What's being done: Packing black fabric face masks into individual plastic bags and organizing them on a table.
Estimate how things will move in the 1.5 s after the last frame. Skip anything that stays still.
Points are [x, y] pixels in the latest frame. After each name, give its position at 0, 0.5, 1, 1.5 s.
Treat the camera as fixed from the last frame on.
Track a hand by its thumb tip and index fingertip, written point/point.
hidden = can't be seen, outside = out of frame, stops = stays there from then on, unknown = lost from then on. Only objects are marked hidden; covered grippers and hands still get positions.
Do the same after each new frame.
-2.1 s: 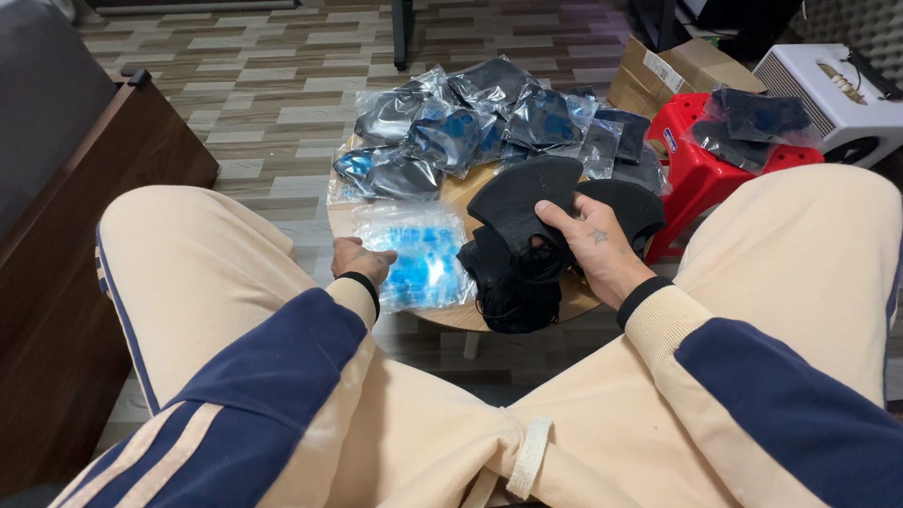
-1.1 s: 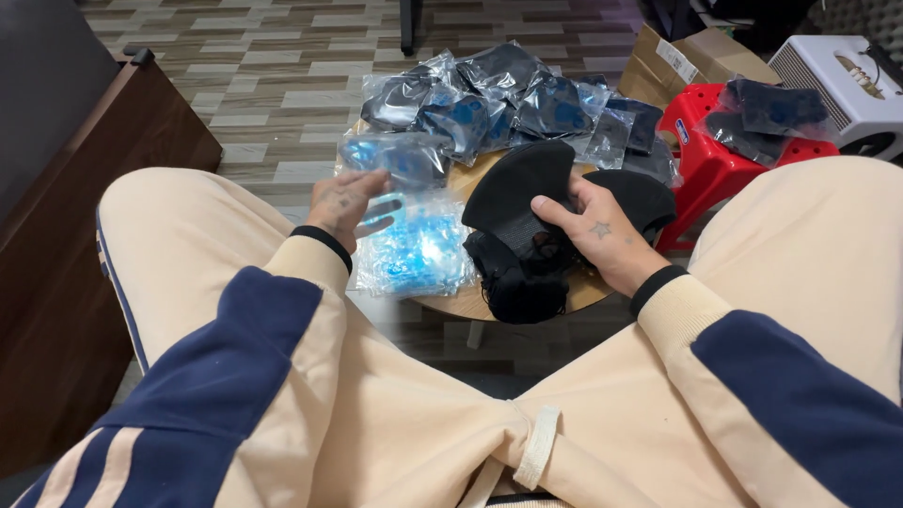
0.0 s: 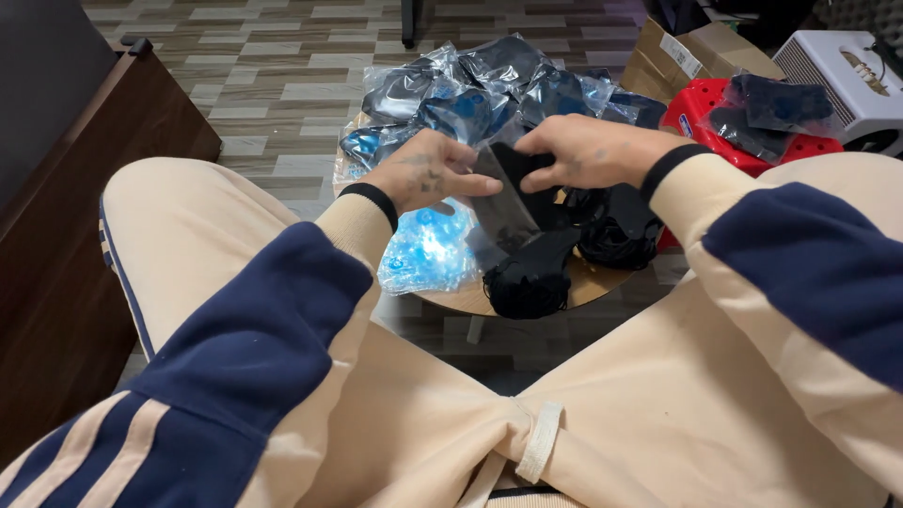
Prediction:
small bunch of black masks: [516, 190] [490, 209] [508, 162] [486, 138]
clear plastic bag: [491, 205] [493, 199] [500, 155] [490, 127]
left hand: [496, 190]/[481, 169] [519, 164]/[515, 136] [480, 164]/[471, 160] [466, 137]/[460, 144]
right hand: [523, 188]/[511, 175] [520, 184]/[508, 177] [543, 161]/[537, 158] [582, 114]/[573, 119]

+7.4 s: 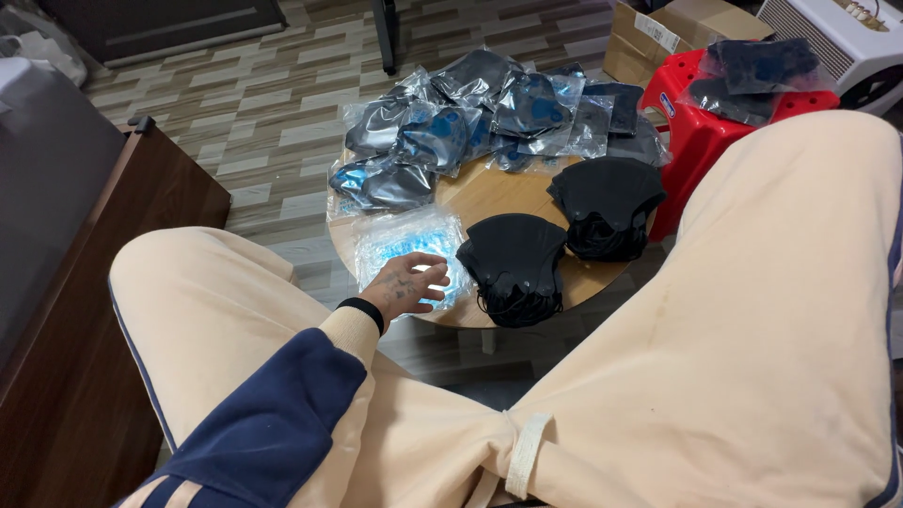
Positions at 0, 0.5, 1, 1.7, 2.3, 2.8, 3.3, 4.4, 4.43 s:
thick stack of black masks: hidden hidden hidden hidden hidden hidden [498, 167] [481, 176] [481, 176]
left hand: [448, 266]/[445, 264] [446, 272]/[444, 271] [447, 273]/[444, 271] [448, 266]/[444, 264] [455, 234]/[451, 232] [457, 241]/[449, 240] [454, 248]/[455, 250] [451, 242]/[442, 241] [450, 243]/[443, 241]

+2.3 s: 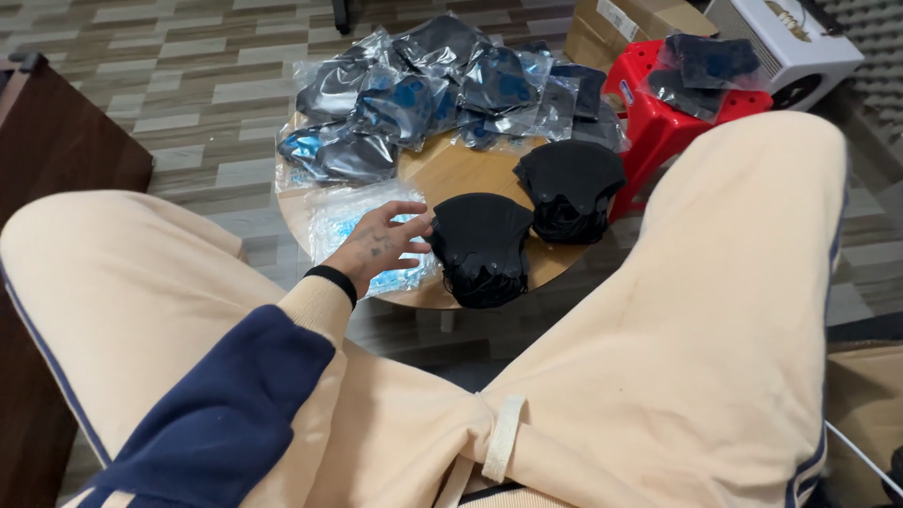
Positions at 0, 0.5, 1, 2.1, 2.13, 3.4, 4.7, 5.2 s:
small bunch of black masks: hidden hidden hidden [470, 235] [470, 235] [438, 239] [413, 242] [395, 236]
left hand: [431, 216]/[423, 213] [431, 223]/[420, 222] [427, 230]/[425, 232] [425, 224]/[414, 223] [425, 225]/[414, 223] [413, 203]/[410, 220] [395, 220]/[393, 233] [375, 218]/[379, 231]

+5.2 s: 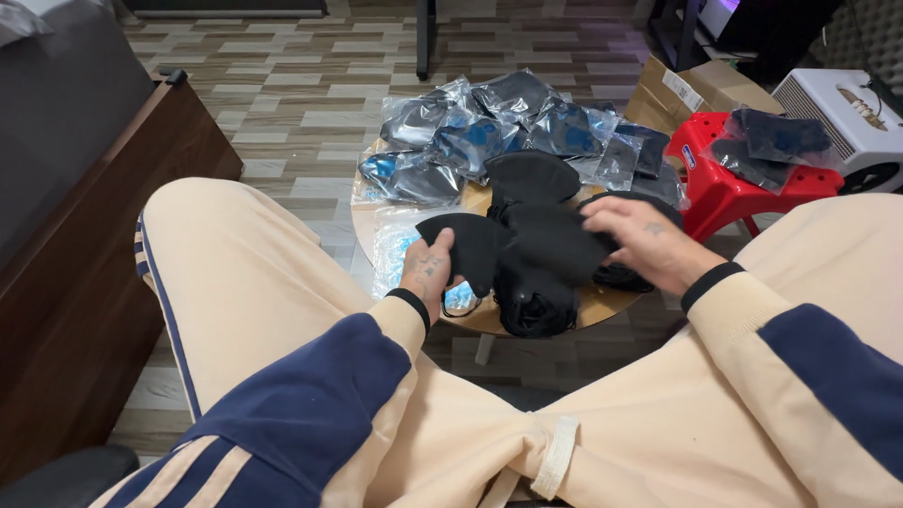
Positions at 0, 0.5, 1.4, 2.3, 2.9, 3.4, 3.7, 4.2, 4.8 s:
small bunch of black masks: [463, 250] [513, 264] [519, 262] [489, 266] [485, 266] [480, 260] [507, 266] [515, 267] [519, 261]
left hand: [451, 230]/[448, 244] [487, 209]/[504, 241] [481, 202]/[508, 207] [476, 237]/[467, 251] [474, 233]/[463, 248] [467, 231]/[465, 245] [507, 229]/[505, 246] [494, 210]/[500, 241] [481, 202]/[500, 200]
right hand: [580, 227]/[572, 220] [543, 251]/[548, 246] [545, 236]/[532, 244] [554, 275]/[564, 237] [563, 254]/[566, 243] [558, 252]/[549, 253] [538, 254]/[542, 247] [537, 250]/[544, 242] [543, 237]/[530, 248]

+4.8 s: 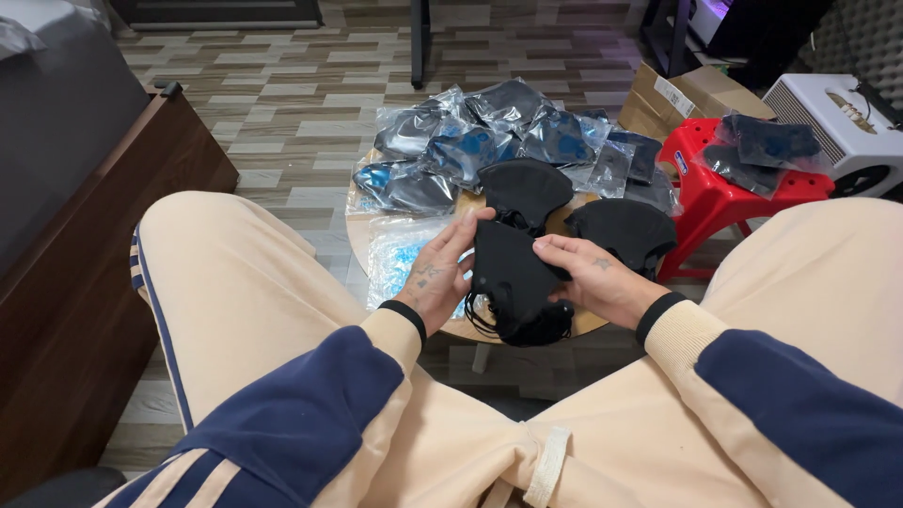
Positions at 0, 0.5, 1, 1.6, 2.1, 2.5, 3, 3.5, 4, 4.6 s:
small bunch of black masks: [512, 270] [502, 275] [482, 277] [482, 278] [468, 265] [504, 273] [505, 274] [507, 269] [478, 276] [481, 273]
left hand: [473, 212]/[492, 209] [487, 239]/[489, 253] [473, 247]/[467, 261] [470, 248]/[464, 262] [453, 239]/[452, 253] [502, 234]/[505, 257] [488, 228]/[496, 252] [466, 213]/[493, 213] [466, 243]/[468, 259] [467, 245]/[465, 260]
right hand: [536, 245]/[523, 256] [533, 246]/[528, 253] [549, 284]/[558, 246] [561, 267]/[562, 244] [568, 248]/[560, 243] [530, 262]/[536, 256] [531, 252]/[531, 255] [531, 247]/[520, 261] [546, 254]/[546, 249] [551, 278]/[564, 246]

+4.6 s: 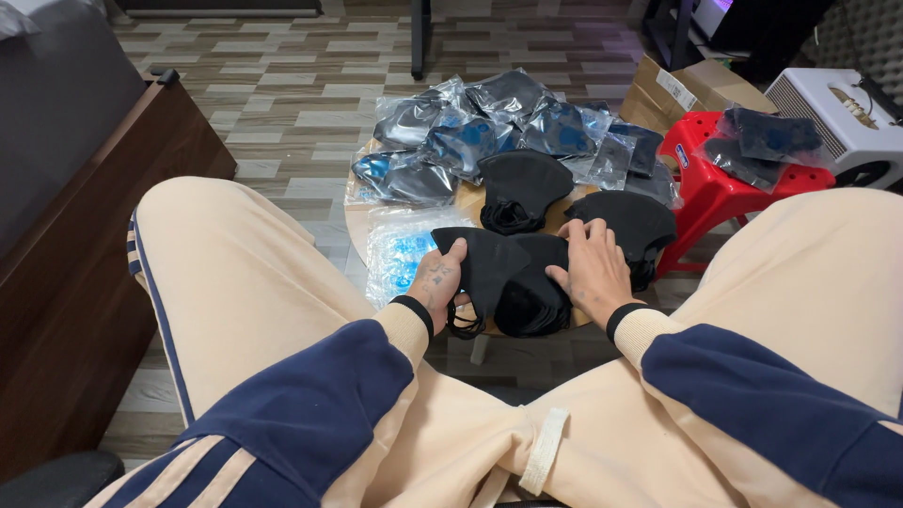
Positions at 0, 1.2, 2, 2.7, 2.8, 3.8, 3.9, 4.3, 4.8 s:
small bunch of black masks: [481, 265] [496, 266] [503, 266] [506, 263] [507, 264] [481, 263] [479, 263] [465, 258] [498, 264]
left hand: [468, 236]/[466, 252] [488, 234]/[483, 249] [483, 219]/[496, 242] [486, 214]/[505, 230] [497, 223]/[506, 241] [468, 234]/[463, 248] [466, 233]/[457, 247] [446, 232]/[440, 247] [493, 227]/[486, 245]
right hand: [551, 271]/[565, 239] [531, 251]/[525, 244] [532, 243]/[528, 249] [531, 235]/[521, 249] [531, 234]/[521, 247] [553, 264]/[565, 245] [555, 260]/[563, 246] [576, 234]/[575, 225] [534, 253]/[531, 244]

